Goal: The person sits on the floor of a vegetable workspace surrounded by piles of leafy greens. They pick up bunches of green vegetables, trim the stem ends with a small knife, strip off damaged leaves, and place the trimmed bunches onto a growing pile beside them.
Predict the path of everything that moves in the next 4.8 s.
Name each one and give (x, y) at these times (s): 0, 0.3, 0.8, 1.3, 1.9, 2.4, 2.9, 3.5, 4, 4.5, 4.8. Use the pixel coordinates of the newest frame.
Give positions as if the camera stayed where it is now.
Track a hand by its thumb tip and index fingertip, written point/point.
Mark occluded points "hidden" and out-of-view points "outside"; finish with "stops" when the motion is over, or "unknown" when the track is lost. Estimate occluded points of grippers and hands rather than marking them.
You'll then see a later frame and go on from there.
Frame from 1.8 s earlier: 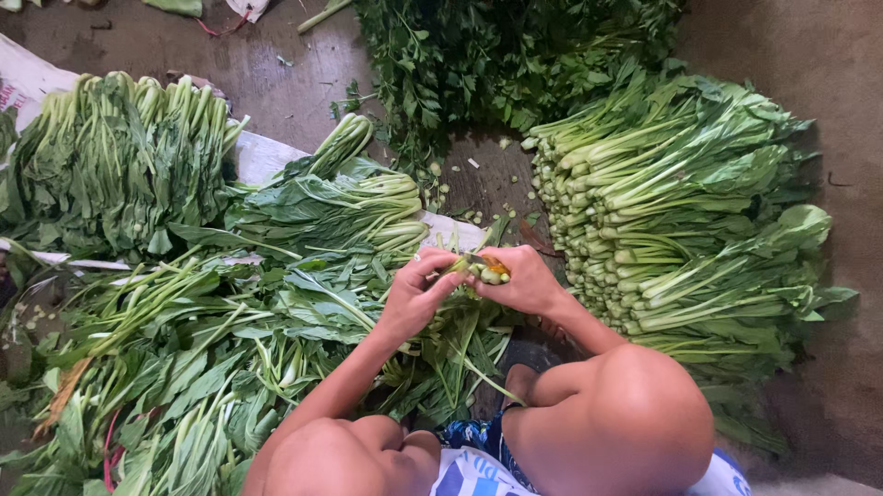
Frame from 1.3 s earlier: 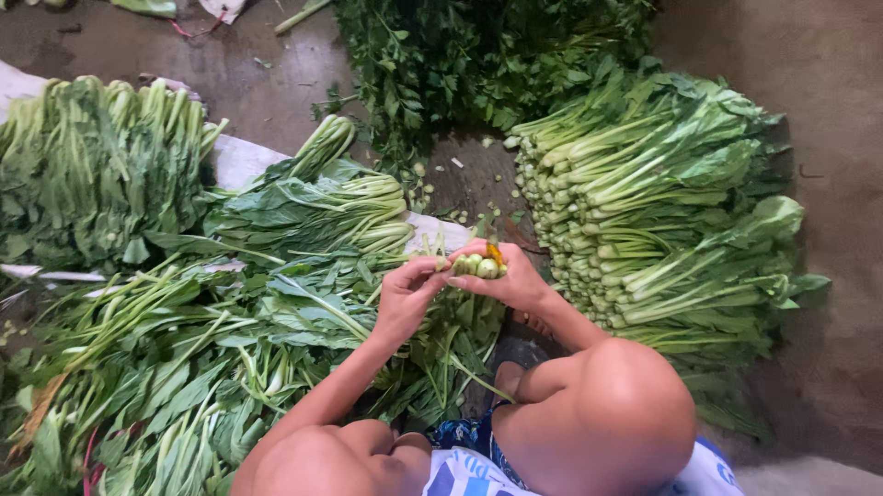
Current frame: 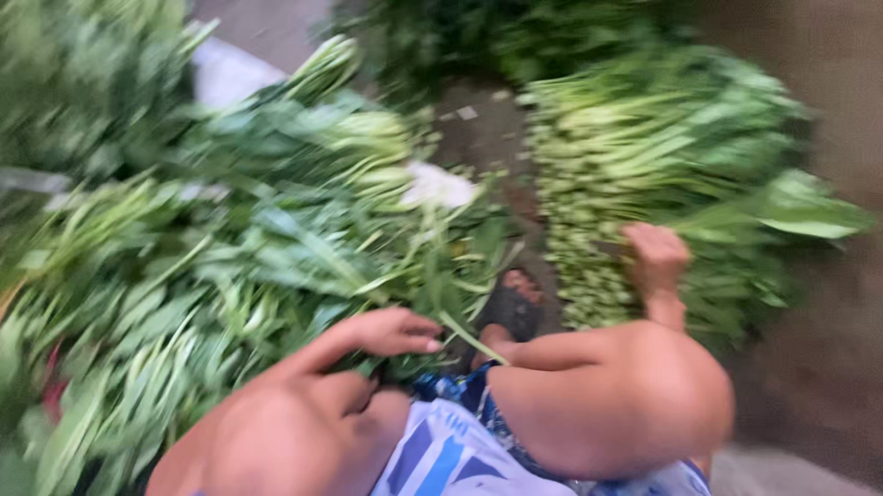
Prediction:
small knife with yellow handle: (632, 249) (629, 253) (655, 245) (655, 262) (617, 266) (574, 192) (443, 201) (449, 204) (482, 179) (520, 158) (545, 142)
small bunch of leafy greens: (738, 225) (713, 223) stops
thin bunch of leafy greens: hidden hidden (425, 275) (419, 274) (421, 263) (384, 243) (394, 241) (400, 242) (404, 245) (426, 236) (441, 236)
left hand: (433, 350)/(440, 335) (411, 294)/(413, 286) (401, 271)/(396, 263) (240, 218)/(204, 195) (396, 276)/(396, 257) (382, 218)/(394, 206) (394, 214)/(407, 200) (404, 217)/(417, 205) (404, 223)/(412, 212) (379, 198)/(386, 194) (384, 199)/(390, 195)
right hand: (633, 240)/(626, 228) (601, 262)/(624, 235) (630, 237)/(650, 230) (637, 244)/(635, 243) (596, 253)/(594, 250) (554, 200)/(542, 207) (454, 188)/(464, 196) (459, 190)/(469, 201) (482, 185)/(478, 194) (478, 187)/(495, 169) (499, 176)/(513, 159)

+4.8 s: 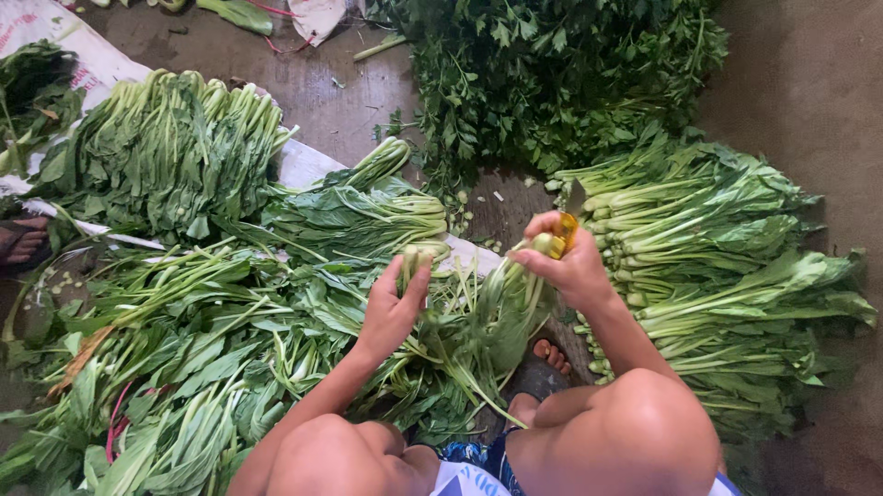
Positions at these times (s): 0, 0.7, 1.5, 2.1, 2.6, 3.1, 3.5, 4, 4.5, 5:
small knife with yellow handle: (567, 226) (521, 274) (485, 291) (509, 265) (673, 256) (689, 296) (708, 276) (553, 269) (550, 295) (546, 298)
thin bunch of leafy greens: (476, 303) (474, 318) (467, 329) (476, 326) (573, 299) (748, 296) (734, 304) hidden hidden hidden
left hand: (426, 271)/(431, 269) (447, 287)/(454, 283) (451, 301)/(462, 293) (449, 288)/(458, 275) (424, 311)/(434, 305) (485, 388)/(480, 388) (458, 314)/(458, 310) (413, 229)/(408, 218) (429, 264)/(430, 215) (428, 266)/(423, 238)
right hand: (528, 254)/(539, 240) (509, 286)/(521, 272) (487, 309)/(487, 287) (478, 310)/(487, 283) (606, 257)/(609, 252) (687, 286)/(686, 280) (695, 265)/(706, 266) (531, 269)/(530, 266) (535, 293)/(532, 289) (531, 301)/(528, 298)

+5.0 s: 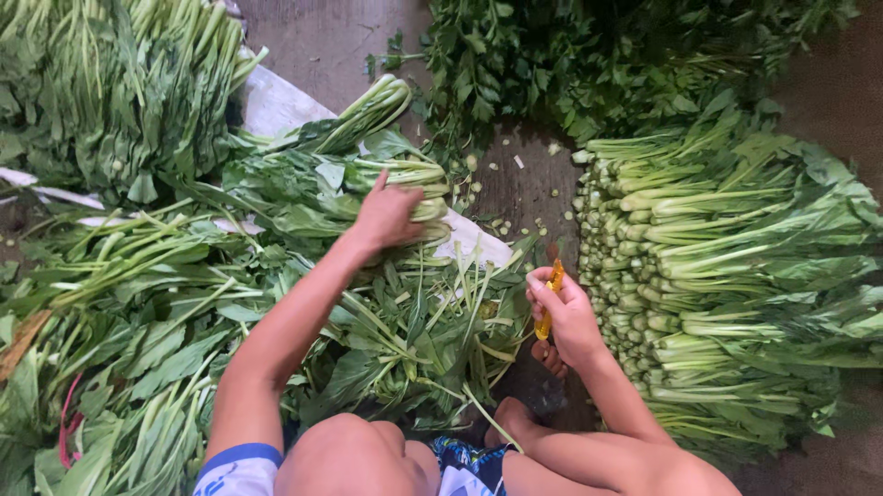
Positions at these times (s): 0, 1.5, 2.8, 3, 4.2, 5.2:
small knife with yellow handle: (553, 282) (528, 265) (504, 284) (506, 285) (575, 280) (528, 296)
bunch of thick-stemmed greens: (370, 200) (459, 318) (470, 331) (469, 333) (472, 362) (452, 359)
left hand: (424, 226)/(420, 193) (467, 303)/(475, 271) (479, 338)/(489, 318) (479, 340)/(491, 322) (479, 372)/(493, 356) (462, 343)/(471, 322)
right hand: (537, 285)/(533, 279) (499, 281)/(500, 280) (508, 293)/(524, 285) (510, 293)/(528, 286) (540, 294)/(547, 301) (491, 312)/(493, 291)

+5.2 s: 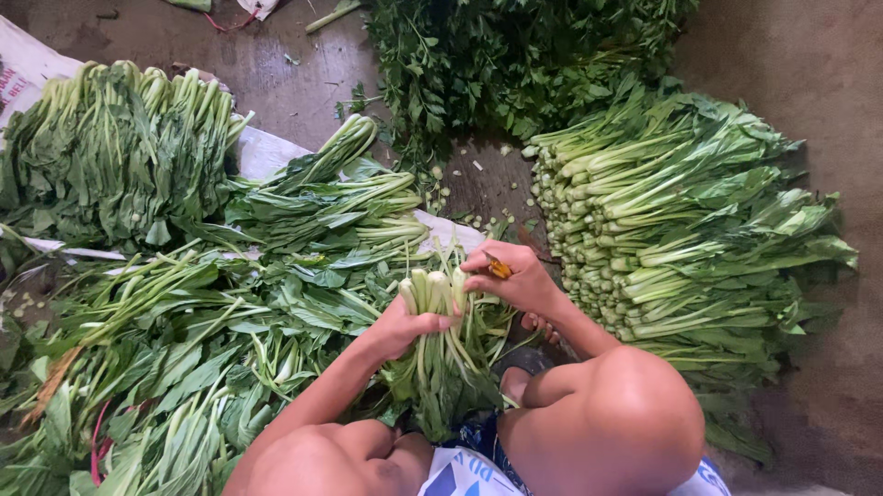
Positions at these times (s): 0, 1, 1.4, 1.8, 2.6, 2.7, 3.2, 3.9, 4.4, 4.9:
small knife with yellow handle: (497, 267) (515, 234) (735, 200) (489, 269) (486, 258) (506, 250) (504, 240) (627, 198) (453, 251) (471, 245)
bunch of thick-stemmed greens: (441, 338) (452, 327) (419, 314) (431, 311) (438, 317) (441, 314) (448, 302) (406, 287) (428, 296) (436, 290)
left hand: (448, 322)/(455, 305) (454, 307)/(460, 286) (438, 293)/(429, 273) (442, 291)/(445, 276) (452, 303)/(456, 284) (453, 304)/(452, 280) (442, 273)/(437, 283) (414, 258)/(409, 224) (429, 258)/(418, 252) (435, 261)/(425, 246)
right hand: (467, 287)/(466, 269) (499, 252)/(491, 253) (664, 194)/(672, 196) (485, 285)/(489, 265) (479, 273)/(486, 255) (481, 271)/(495, 261) (474, 276)/(468, 253) (572, 237)/(579, 209) (449, 272)/(446, 248) (457, 264)/(455, 237)

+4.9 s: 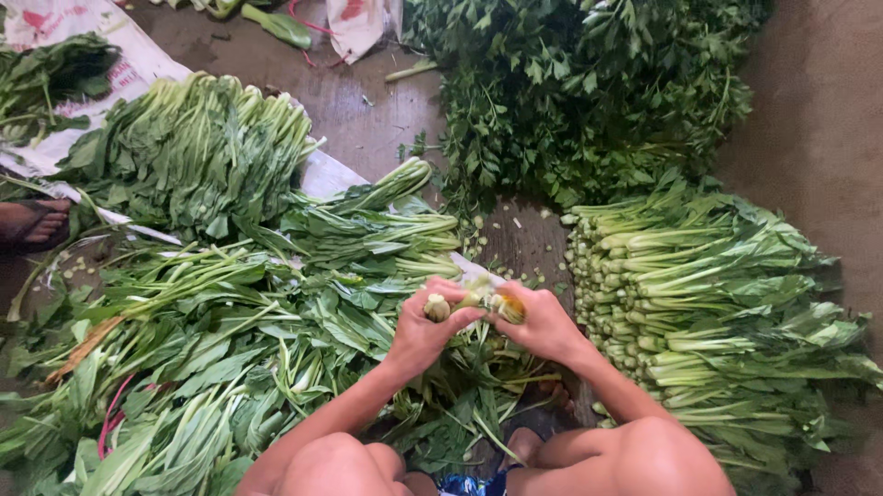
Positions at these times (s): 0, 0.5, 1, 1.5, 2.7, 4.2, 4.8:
small knife with yellow handle: (508, 304) (523, 274) (666, 228) (618, 232) (537, 279) (549, 288) outside
bunch of thick-stemmed greens: (469, 342) (459, 338) (525, 305) (496, 317) (506, 330) (497, 389) outside
left hand: (476, 314)/(469, 298) (485, 290)/(492, 292) (407, 245)/(405, 240) (450, 255)/(454, 240) (471, 302)/(478, 279) (468, 276)/(476, 266) (467, 409)/(470, 397)
right hand: (491, 320)/(493, 294) (487, 311)/(491, 290) (611, 239)/(616, 227) (555, 248)/(576, 229) (512, 300)/(519, 278) (534, 352)/(513, 316) outside

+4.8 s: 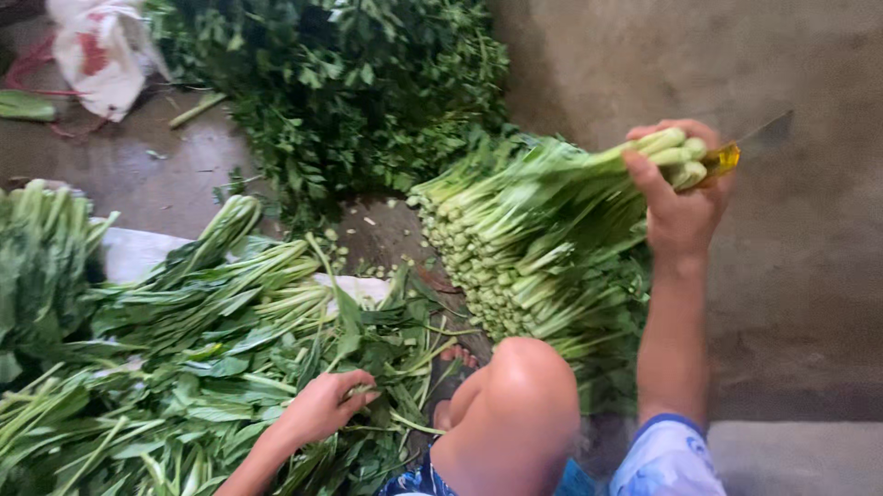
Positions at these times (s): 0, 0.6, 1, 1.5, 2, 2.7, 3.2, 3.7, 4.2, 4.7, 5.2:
small knife with yellow handle: (728, 156) (519, 261) (511, 178) (433, 229) (413, 248) (431, 256) (440, 254) (427, 256) (415, 240) (371, 295) (347, 290)
bunch of thick-stemmed greens: (600, 186) (571, 223) (546, 220) stops
large bunch of long-stemmed greens: hidden hidden (244, 309) (264, 309) (198, 292) (258, 317) (243, 314) (30, 323) (215, 341) (322, 347) (318, 352)
left hand: (369, 398)/(369, 386) (394, 425)/(394, 417) (398, 378)/(390, 347) (330, 306)/(320, 282) (216, 269)/(192, 234) (311, 313)/(304, 278) (296, 316)/(289, 298) outside (224, 330)/(200, 275) (337, 331)/(327, 276) (338, 324)/(332, 282)
right hand: (631, 159)/(657, 138) (510, 273)/(515, 245) (492, 168)/(485, 190) (423, 222)/(411, 240) (403, 256)/(395, 264) (419, 267)/(410, 275) (426, 260)/(418, 271) (416, 255)/(404, 273) (403, 254)/(394, 264) (372, 318)/(395, 274) (344, 314)/(375, 268)

